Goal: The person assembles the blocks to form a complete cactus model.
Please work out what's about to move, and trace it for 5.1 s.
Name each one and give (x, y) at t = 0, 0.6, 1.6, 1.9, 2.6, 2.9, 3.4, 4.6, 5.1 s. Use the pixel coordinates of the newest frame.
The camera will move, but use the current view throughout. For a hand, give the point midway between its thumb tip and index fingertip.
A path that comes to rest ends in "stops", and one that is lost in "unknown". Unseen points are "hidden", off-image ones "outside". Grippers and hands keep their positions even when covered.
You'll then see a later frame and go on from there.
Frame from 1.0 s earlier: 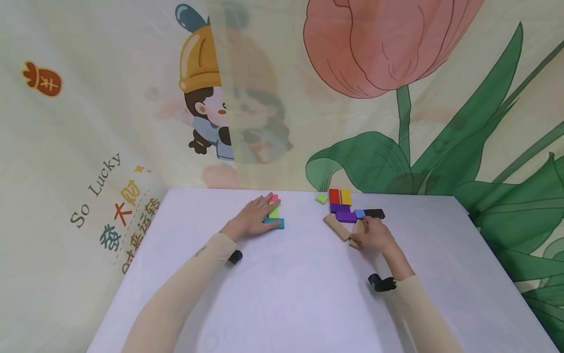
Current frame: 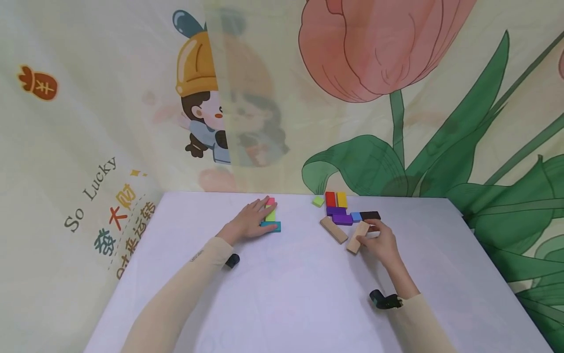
long plain wooden block: (357, 238) (319, 277) (303, 316) stops
long plain wooden block: (333, 229) (333, 229) (333, 229) (333, 229) (333, 229) (330, 228) (330, 237) (304, 272) (304, 274)
right hand: (362, 231) (318, 266) (301, 307) (301, 307) (338, 231) (334, 231) (331, 233) (303, 264) (301, 267)

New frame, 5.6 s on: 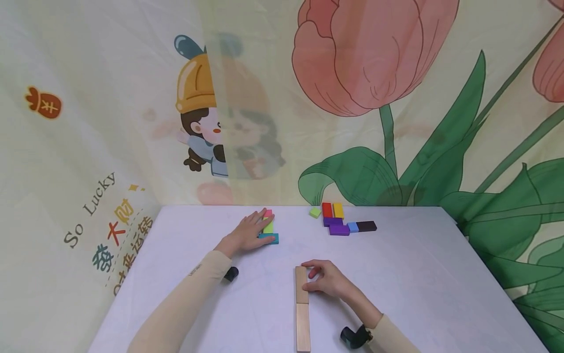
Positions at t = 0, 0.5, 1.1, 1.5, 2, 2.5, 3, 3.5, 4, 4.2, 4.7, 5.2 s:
small lime green square block: (315, 212) (315, 212) (315, 212) (314, 212) (313, 217) (305, 238) (301, 254) (301, 258) stops
right hand: (299, 278) (309, 249) (321, 213) (317, 212) (313, 215) (306, 236) (301, 253) (300, 256) stops

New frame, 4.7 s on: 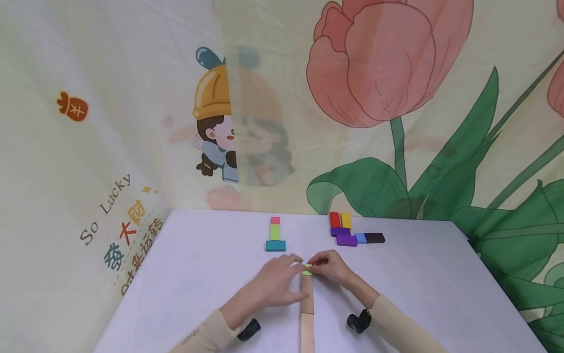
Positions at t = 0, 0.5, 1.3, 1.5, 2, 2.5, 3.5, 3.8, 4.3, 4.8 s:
dark brown block: (375, 237) (375, 237) (375, 237) (375, 237) (374, 238) (374, 239) (321, 241) (307, 250) stops
left hand: (306, 281) (312, 332) stops
right hand: (306, 267) (307, 267) (307, 267) (307, 264) (356, 232) (374, 239) (322, 237) (308, 246) (306, 248) (306, 250)

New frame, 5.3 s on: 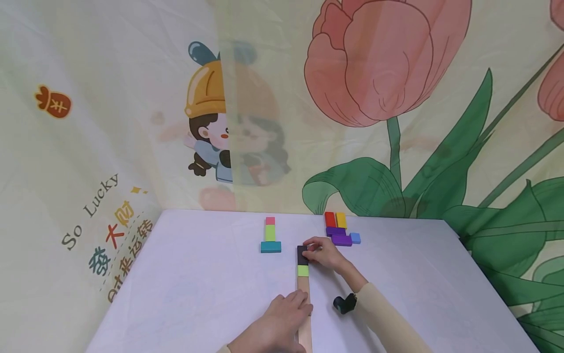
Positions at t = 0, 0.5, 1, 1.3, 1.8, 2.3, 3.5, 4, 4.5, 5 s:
bright purple block: (342, 240) (341, 240) (341, 239) (341, 240) (332, 244) (314, 231) (302, 237) stops
right hand: (302, 250) (323, 237) (345, 240) (344, 242) (336, 242) (315, 229) (302, 234) (301, 235) (308, 228) (347, 226)

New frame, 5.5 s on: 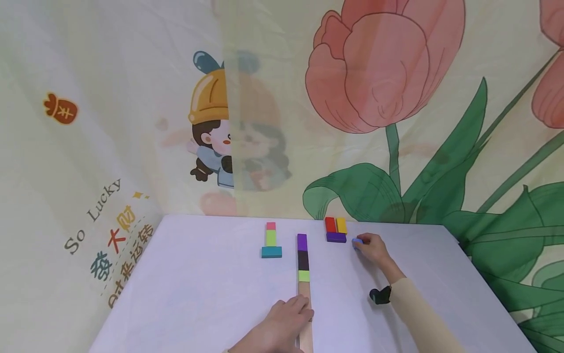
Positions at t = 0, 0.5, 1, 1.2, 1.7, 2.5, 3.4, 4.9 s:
small light blue square block: (357, 242) (357, 237) (321, 225) (314, 225) (306, 224) (301, 229) stops
right hand: (356, 242) (357, 235) (324, 224) (317, 224) (307, 223) (303, 228) (303, 229) (337, 241)

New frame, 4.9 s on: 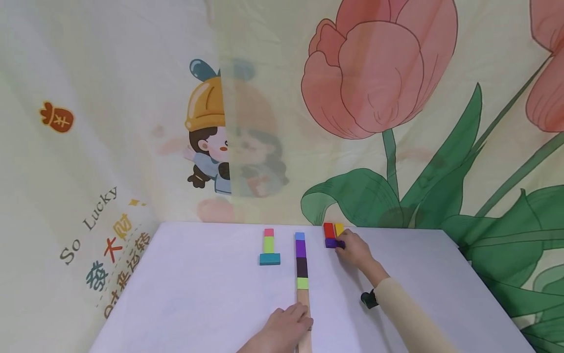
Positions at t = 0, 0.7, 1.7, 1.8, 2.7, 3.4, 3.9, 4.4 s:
dark purple block: (334, 243) (330, 262) (320, 294) stops
yellow block: (340, 228) (340, 228) (340, 228) (340, 228) (341, 232) (340, 239) (328, 268) (327, 274)
right hand: (335, 247) (331, 268) (319, 298) (319, 298) (341, 238) (343, 236) (328, 264) (326, 272)

